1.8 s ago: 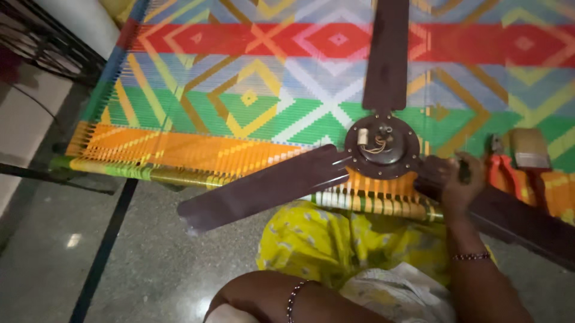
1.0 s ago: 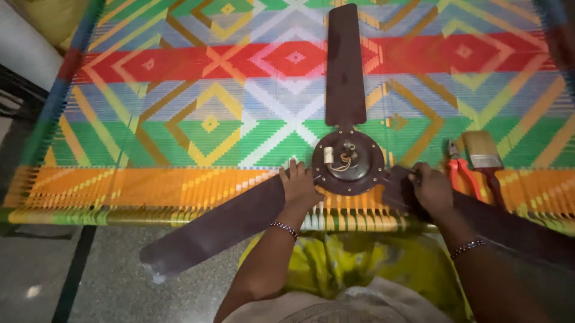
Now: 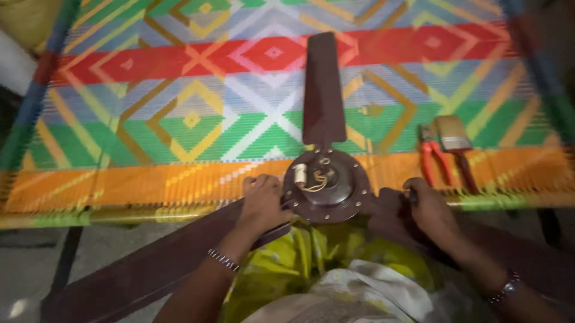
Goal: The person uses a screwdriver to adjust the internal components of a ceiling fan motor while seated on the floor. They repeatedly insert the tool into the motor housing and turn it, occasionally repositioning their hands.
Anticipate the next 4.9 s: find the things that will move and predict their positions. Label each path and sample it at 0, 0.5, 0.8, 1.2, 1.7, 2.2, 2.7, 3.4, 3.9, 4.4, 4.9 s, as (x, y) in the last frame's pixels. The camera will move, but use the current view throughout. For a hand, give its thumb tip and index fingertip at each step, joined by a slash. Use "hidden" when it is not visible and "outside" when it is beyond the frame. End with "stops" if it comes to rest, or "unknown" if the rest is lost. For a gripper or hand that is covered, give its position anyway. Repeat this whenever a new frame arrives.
brown three-blade ceiling fan: (325, 186) (321, 204) (329, 202) (321, 201) stops
black-handled screwdriver: (412, 194) (409, 202) (421, 191) (393, 195) (355, 220) (352, 228) (350, 227) (350, 226) (356, 224) stops
left hand: (291, 216)/(280, 197) (289, 240)/(279, 217) (295, 231)/(284, 203) (298, 208)/(297, 200) (306, 191)/(307, 181) (312, 200)/(311, 196) (308, 203)/(311, 196) (307, 201)/(308, 196) (301, 200)/(305, 195) (306, 201)/(309, 192) (309, 199)/(307, 195)
right hand: (411, 193)/(407, 185) (410, 207)/(406, 195) (418, 211)/(415, 198) (392, 200)/(387, 179) (360, 238)/(357, 228) (354, 247)/(353, 235) (356, 246)/(352, 235) (357, 244)/(353, 234) (360, 243)/(357, 232) (361, 241)/(358, 230) (363, 239)/(360, 228)

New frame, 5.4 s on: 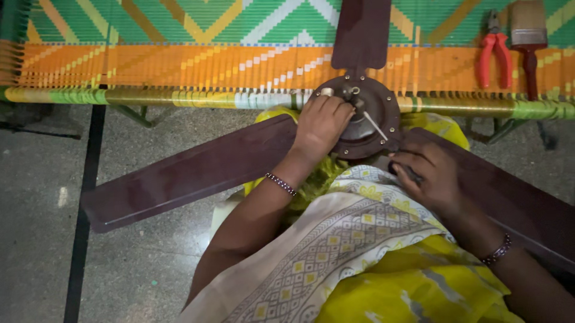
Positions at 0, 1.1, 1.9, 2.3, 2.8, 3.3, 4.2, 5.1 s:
black-handled screwdriver: (392, 147) (391, 146) (392, 147) (390, 146) (389, 144) (386, 141) (387, 137) (394, 136)
right hand: (394, 166)/(394, 156) (395, 164)/(400, 150) (395, 164)/(399, 152) (393, 165)/(398, 152) (391, 166)/(396, 151) (388, 157)/(401, 144) (394, 148)/(407, 142) (408, 142)/(411, 142)

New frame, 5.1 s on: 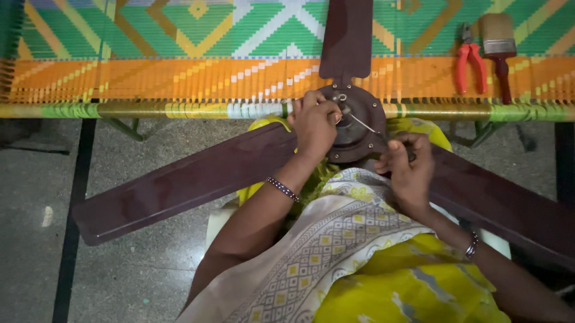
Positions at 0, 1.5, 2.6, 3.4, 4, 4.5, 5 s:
right hand: (394, 141)/(397, 142) (381, 145)/(390, 142) (378, 160)/(378, 146) (385, 148)/(401, 143) (377, 148)/(397, 142) stops

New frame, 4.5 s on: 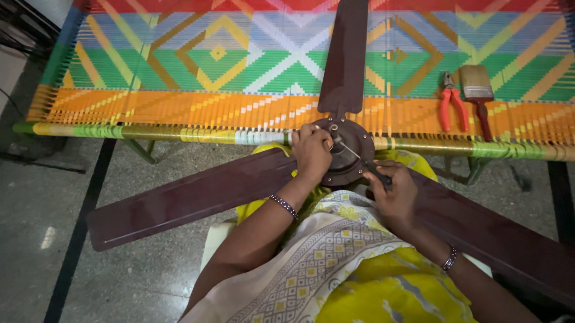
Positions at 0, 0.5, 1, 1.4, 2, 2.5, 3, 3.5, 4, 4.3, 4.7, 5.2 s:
right hand: (366, 174)/(381, 169) (364, 176)/(380, 170) (364, 176)/(380, 170) (364, 175)/(382, 169) (364, 175)/(382, 169) (366, 174)/(382, 168) (371, 168)/(385, 163) (369, 168)/(388, 165) (367, 168)/(383, 164) (370, 169)/(378, 166) (366, 185)/(361, 175) (364, 172)/(370, 169)

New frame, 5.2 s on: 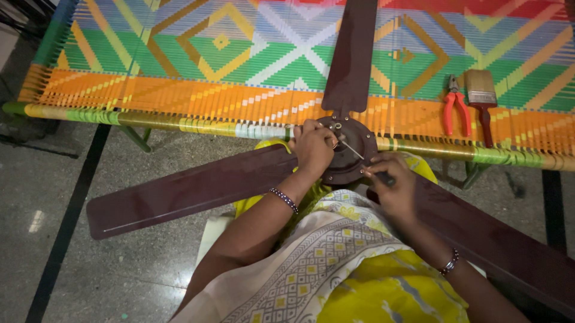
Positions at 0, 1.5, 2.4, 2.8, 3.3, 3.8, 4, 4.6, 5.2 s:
right hand: (366, 172)/(372, 170) (383, 165)/(387, 160) (377, 166)/(382, 162) stops

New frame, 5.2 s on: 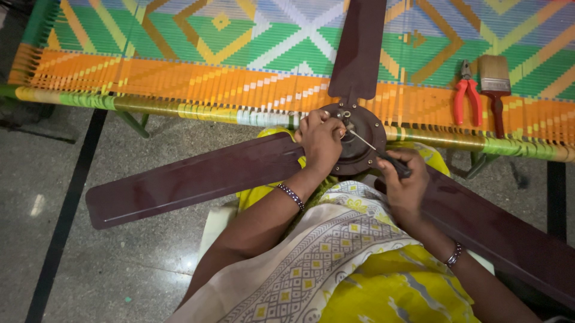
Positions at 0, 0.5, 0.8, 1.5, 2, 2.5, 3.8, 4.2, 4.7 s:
black-handled screwdriver: (380, 153) (376, 154) (376, 153) (376, 155) (385, 151) (395, 150) (431, 146) (428, 152) (424, 156)
left hand: (340, 131)/(343, 130) (339, 131)/(343, 131) (339, 132)/(342, 131) (342, 132)/(345, 131) (340, 132)/(344, 132) (340, 131)/(343, 131) (326, 131)/(328, 125) (328, 129)/(326, 129) (328, 130)/(324, 129)
right hand: (383, 160)/(393, 156) (375, 161)/(389, 156) (372, 162)/(389, 156) (378, 165)/(385, 159) (388, 158)/(404, 155) (406, 152)/(420, 148) (450, 138)/(455, 133) (447, 141)/(449, 138) (443, 142)/(443, 141)

